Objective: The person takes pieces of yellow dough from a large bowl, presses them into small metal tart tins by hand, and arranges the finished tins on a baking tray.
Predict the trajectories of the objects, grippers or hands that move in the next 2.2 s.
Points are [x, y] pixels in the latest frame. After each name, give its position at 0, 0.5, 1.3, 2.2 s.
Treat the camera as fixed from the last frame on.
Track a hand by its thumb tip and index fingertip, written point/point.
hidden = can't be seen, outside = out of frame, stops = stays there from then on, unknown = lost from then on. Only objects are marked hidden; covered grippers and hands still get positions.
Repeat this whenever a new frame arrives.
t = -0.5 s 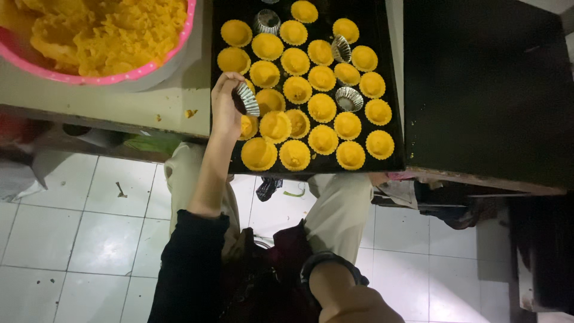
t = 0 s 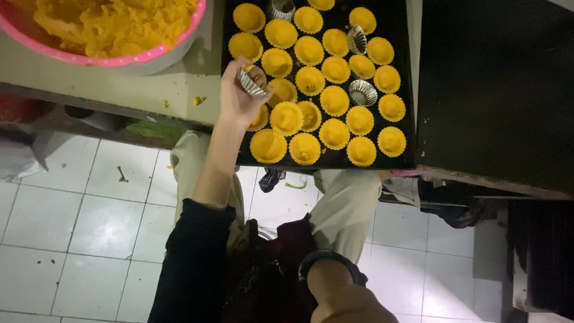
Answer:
fluted metal tart tin: [252, 82] [266, 86] [271, 87] [265, 85]
piece of yellow dough: hidden [245, 154] hidden outside
left hand: [248, 63]/[246, 73] [261, 68]/[268, 65] [269, 71]/[277, 73] [259, 72]/[270, 73]

